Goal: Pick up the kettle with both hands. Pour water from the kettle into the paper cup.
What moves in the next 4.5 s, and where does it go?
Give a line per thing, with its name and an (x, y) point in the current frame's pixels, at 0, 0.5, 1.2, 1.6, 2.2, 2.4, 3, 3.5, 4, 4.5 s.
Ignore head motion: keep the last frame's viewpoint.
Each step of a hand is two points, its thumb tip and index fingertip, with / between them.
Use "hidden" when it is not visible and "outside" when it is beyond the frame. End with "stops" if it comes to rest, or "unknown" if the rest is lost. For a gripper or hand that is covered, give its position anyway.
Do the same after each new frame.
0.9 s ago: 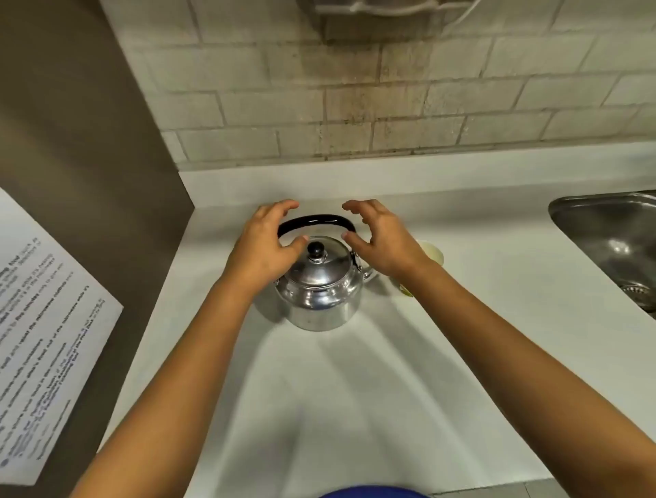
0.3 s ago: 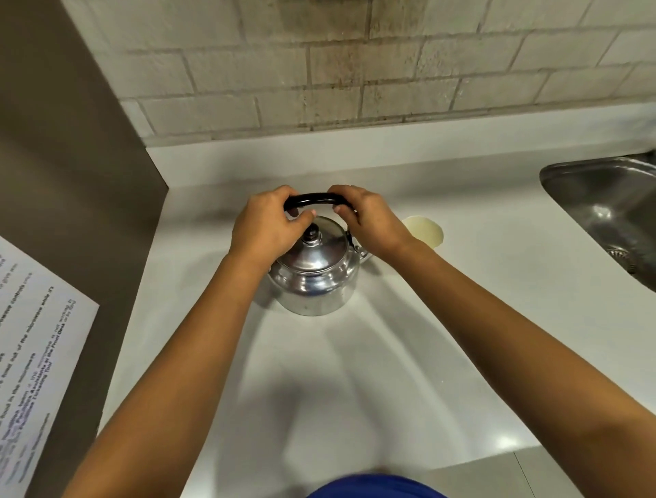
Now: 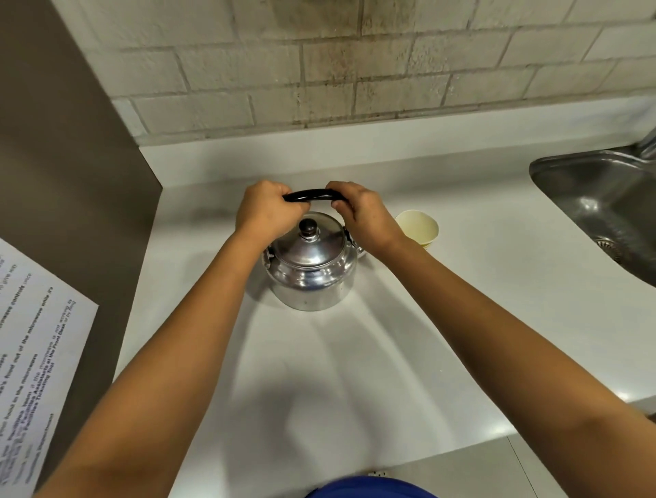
silver kettle with black handle: (311, 260) (304, 253) (319, 241) (336, 230) (346, 223) (347, 223) (349, 221) stops
left hand: (304, 205)/(297, 214) (303, 182)/(297, 191) (327, 172)/(318, 181) (356, 162)/(352, 168) (378, 156)/(374, 156) (377, 154)/(374, 154) (385, 152)/(379, 152) (388, 150)/(381, 150) stops
right hand: (335, 204)/(325, 190) (330, 182)/(323, 160) (337, 270)/(359, 220) (347, 262)/(373, 215) (350, 258)/(378, 214) (350, 257)/(378, 214) (348, 256)/(378, 216) (350, 253)/(379, 215) stops

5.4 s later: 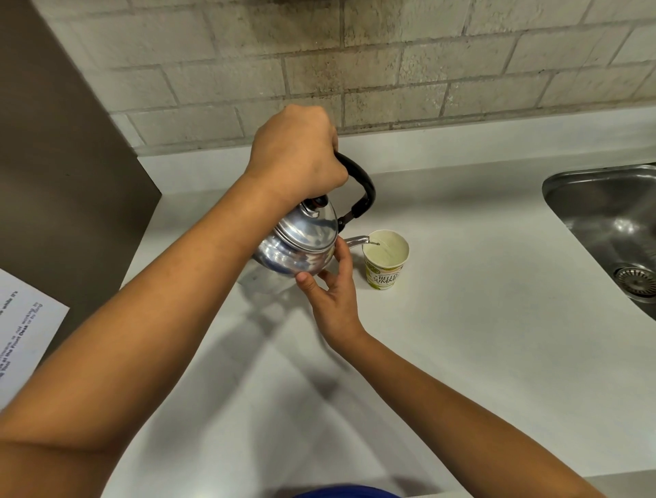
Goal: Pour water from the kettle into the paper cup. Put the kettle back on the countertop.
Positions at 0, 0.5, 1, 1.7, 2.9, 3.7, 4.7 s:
silver kettle with black handle: (297, 239) (298, 240) (293, 244) (278, 252) (257, 285) (264, 283) (265, 286)
left hand: (332, 169)/(328, 168) (334, 168)/(328, 166) (325, 173)/(322, 173) (284, 177)/(269, 189) (257, 217)/(242, 230) (263, 224)/(250, 234) (258, 226)/(258, 213)
right hand: (297, 271)/(331, 233) (297, 270)/(332, 233) (297, 277)/(329, 237) (311, 252)/(337, 217) (283, 219)/(266, 199) (289, 225)/(274, 206) (293, 223)/(285, 204)

